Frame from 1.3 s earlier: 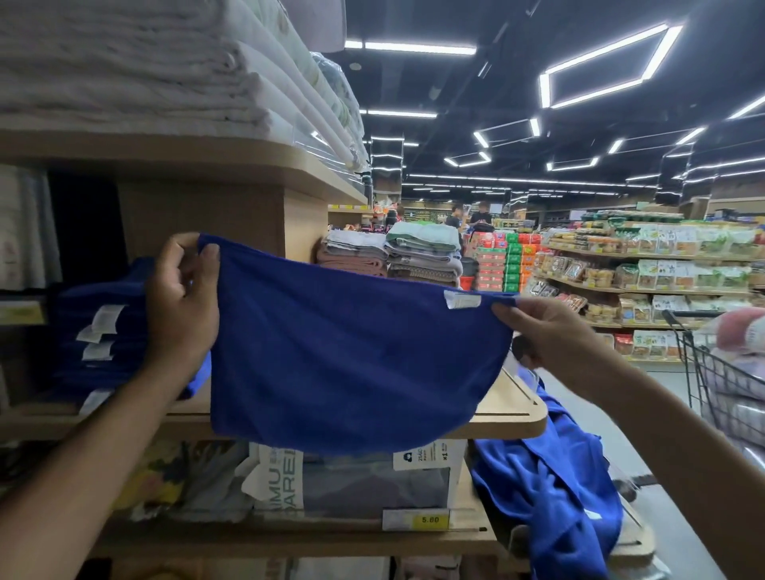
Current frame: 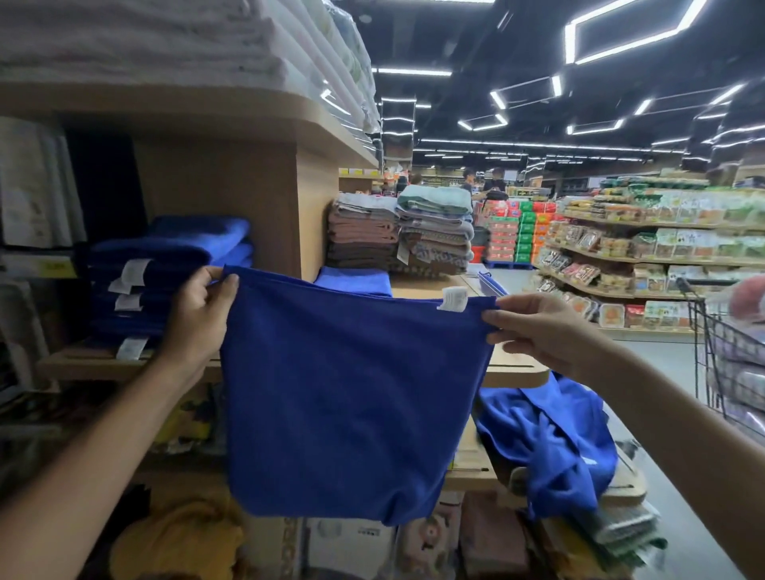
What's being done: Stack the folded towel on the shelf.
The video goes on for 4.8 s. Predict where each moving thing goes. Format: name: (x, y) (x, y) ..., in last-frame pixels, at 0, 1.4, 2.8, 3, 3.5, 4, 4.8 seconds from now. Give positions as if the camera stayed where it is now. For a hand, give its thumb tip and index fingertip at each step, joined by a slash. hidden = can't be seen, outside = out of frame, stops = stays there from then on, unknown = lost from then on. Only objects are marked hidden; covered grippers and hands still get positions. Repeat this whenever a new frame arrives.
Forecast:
blue towel with white tag: (353, 395) (381, 360) (384, 366) stops
left hand: (231, 270)/(241, 275) (314, 291)/(309, 272) (235, 399)/(275, 397) (229, 407)/(256, 420) (247, 433)/(258, 440) (255, 441)/(265, 432) (248, 432)/(252, 436)
right hand: (486, 319)/(477, 311) (439, 292)/(451, 269) (508, 431)/(499, 437) (512, 435)/(505, 444) (510, 437)/(502, 442) (509, 437)/(500, 443) (505, 442)/(503, 437)

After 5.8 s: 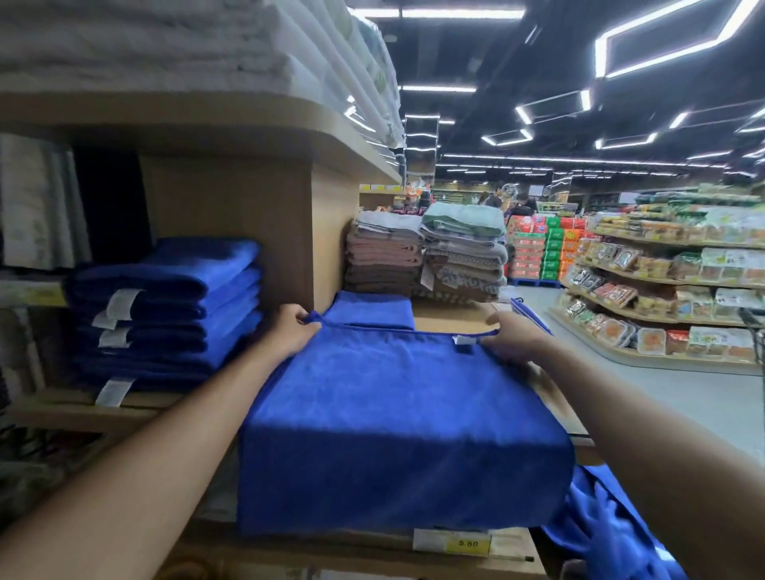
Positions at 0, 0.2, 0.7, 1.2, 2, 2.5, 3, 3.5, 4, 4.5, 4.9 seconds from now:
blue towel with white tag: (400, 425) (400, 416) (404, 377) (402, 390) (403, 424) (403, 378) (403, 381) (406, 388) (401, 377) (432, 379) (425, 377)
left hand: (316, 325)/(306, 332) (310, 298)/(308, 301) (307, 255)/(310, 262) (257, 289)/(263, 293) (361, 396)/(358, 365) (359, 392)/(356, 373) (333, 387)/(344, 371) (344, 355)/(340, 369) (365, 356)/(356, 337) (387, 363)/(386, 343) (402, 367)/(389, 341)
right hand: (484, 341)/(484, 327) (491, 333)/(489, 337) (497, 277)/(493, 279) (550, 319)/(549, 315) (444, 408)/(458, 372) (453, 398)/(454, 382) (467, 370)/(465, 374) (469, 372)/(481, 381) (410, 361)/(433, 346) (485, 363)/(499, 344) (490, 345)/(504, 353)

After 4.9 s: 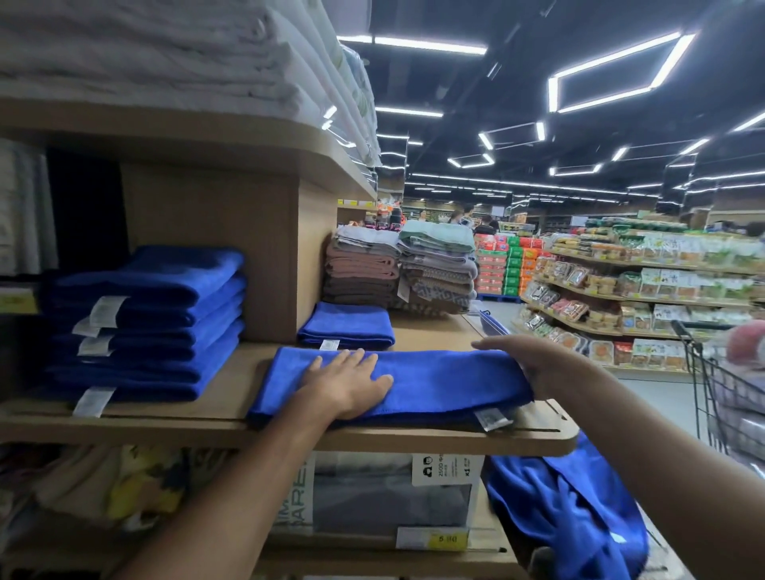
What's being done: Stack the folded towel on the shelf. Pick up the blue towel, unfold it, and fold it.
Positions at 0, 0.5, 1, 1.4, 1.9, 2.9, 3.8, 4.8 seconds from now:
blue towel with white tag: (406, 383) (404, 369) (345, 379) (336, 381) (338, 390) (356, 312) (355, 315) (335, 306)
left hand: (386, 374)/(372, 350) (392, 377)/(378, 351) (275, 316)/(294, 321) (277, 335)/(289, 330) (320, 357)/(318, 342) (320, 318)/(328, 330) (331, 312)/(333, 309) (444, 386)/(427, 371)
right hand: (467, 352)/(478, 360) (438, 294)/(433, 307) (320, 315)/(329, 317) (299, 324)/(302, 335) (330, 375)/(341, 353) (380, 296)/(387, 270) (377, 309)/(384, 305) (571, 371)/(566, 373)

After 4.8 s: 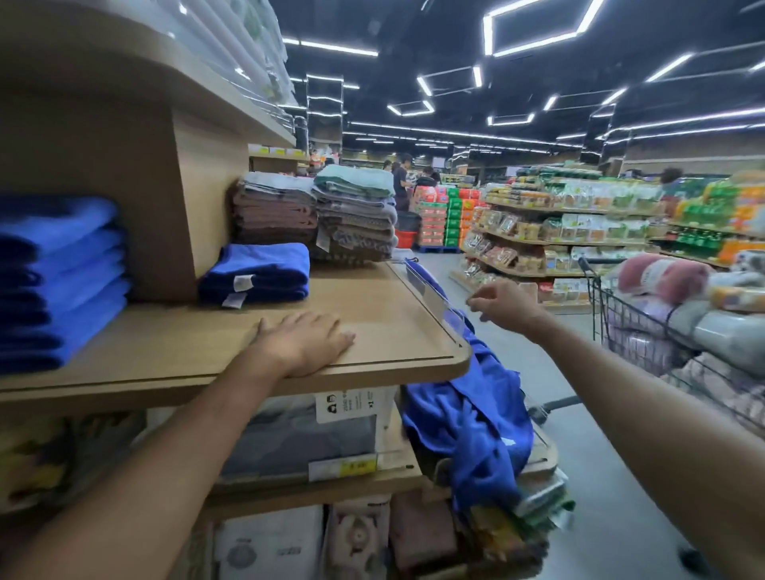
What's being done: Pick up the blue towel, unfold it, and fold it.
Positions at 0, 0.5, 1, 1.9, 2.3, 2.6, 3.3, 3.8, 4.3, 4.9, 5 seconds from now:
blue towel with white tag: (472, 419) (477, 418) (470, 382) (309, 340) (321, 356) (323, 340) (320, 345) (331, 354) (343, 362) (339, 356) (344, 367)
left hand: (351, 329)/(338, 316) (352, 329)/(338, 312) (473, 318)/(459, 305) (185, 254)/(212, 262) (199, 327)/(235, 333) (202, 365)/(259, 344) (199, 346)/(208, 309) (336, 251)/(353, 254) (358, 277)/(359, 280) (351, 248)/(359, 256) (351, 280)/(361, 285)
right hand: (474, 305)/(470, 308) (482, 339)/(486, 357) (451, 243)/(447, 246) (427, 221)/(424, 216) (285, 271)/(270, 232) (194, 387)/(265, 392) (288, 361)/(321, 370) (365, 327)/(358, 326) (368, 319)/(356, 313) (365, 300)/(360, 297) (372, 295)/(360, 289)

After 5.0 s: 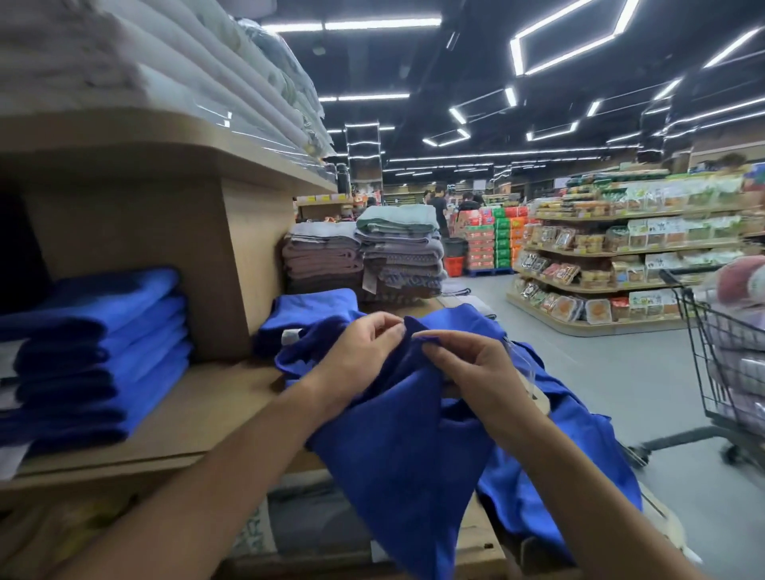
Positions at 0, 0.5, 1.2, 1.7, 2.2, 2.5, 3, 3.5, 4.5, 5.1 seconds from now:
blue towel with white tag: (400, 425) (399, 440) (400, 437) (397, 427) (379, 406) (369, 407) (373, 401) (366, 390) (312, 288) (316, 483)
left hand: (400, 329)/(411, 334) (414, 351)/(422, 364) (403, 339)/(407, 348) (375, 323)/(379, 332) (302, 308)/(306, 319) (265, 322)/(268, 328) (248, 328)/(255, 332) (248, 330)/(254, 335) (27, 116)/(37, 130) (136, 281)/(138, 293)
right hand: (424, 346)/(410, 340) (412, 357)/(421, 360) (396, 366)/(409, 377) (384, 351)/(397, 363) (416, 441)/(429, 427) (453, 448)/(472, 440) (503, 427)/(498, 430) (494, 395)/(487, 414) (533, 112)/(531, 131) (466, 270)/(463, 278)

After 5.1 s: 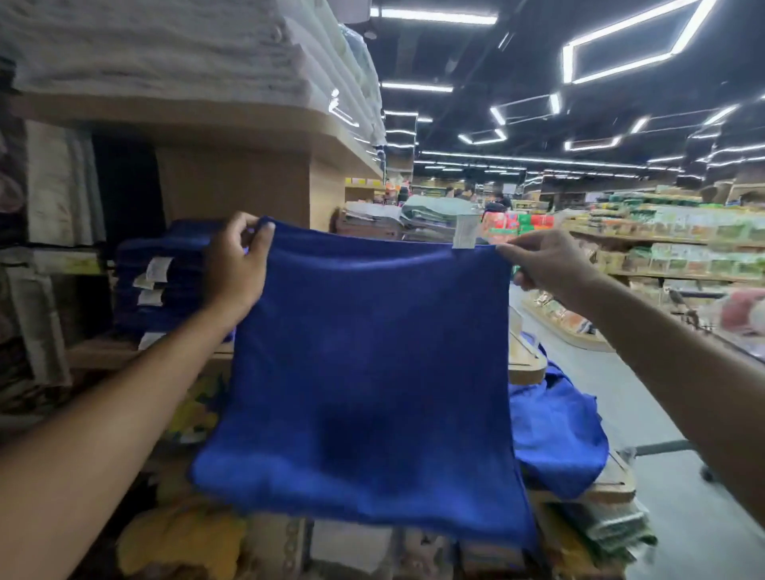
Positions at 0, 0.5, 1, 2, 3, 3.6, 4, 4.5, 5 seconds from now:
blue towel with white tag: (373, 383) (382, 343) (385, 307) (383, 330) (388, 341) (395, 342) (397, 338) (427, 317) (379, 338)
left hand: (267, 224)/(265, 233) (295, 223)/(292, 235) (309, 195)/(307, 205) (271, 334)/(281, 329) (349, 326)/(346, 313) (358, 328)/(347, 313) (373, 332)/(364, 315) (418, 326)/(410, 328) (321, 291)/(334, 299)
right hand: (500, 250)/(497, 256) (477, 237)/(476, 241) (463, 201)/(463, 207) (502, 348)/(490, 338) (418, 330)/(435, 315) (453, 330)/(463, 304) (461, 303)/(463, 314) (413, 238)/(417, 249) (339, 308)/(344, 302)

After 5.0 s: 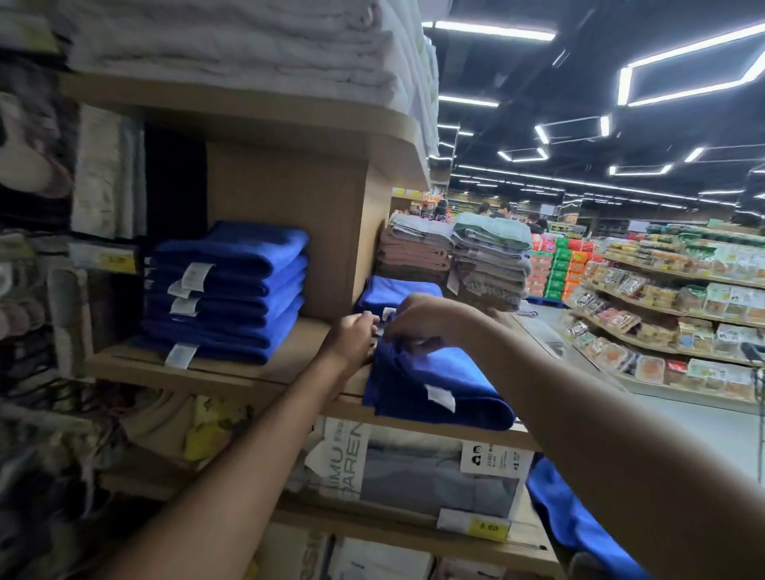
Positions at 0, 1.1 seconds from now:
left hand: (369, 317)/(383, 327) (414, 352)/(407, 335)
right hand: (389, 340)/(398, 334) (449, 351)/(466, 358)

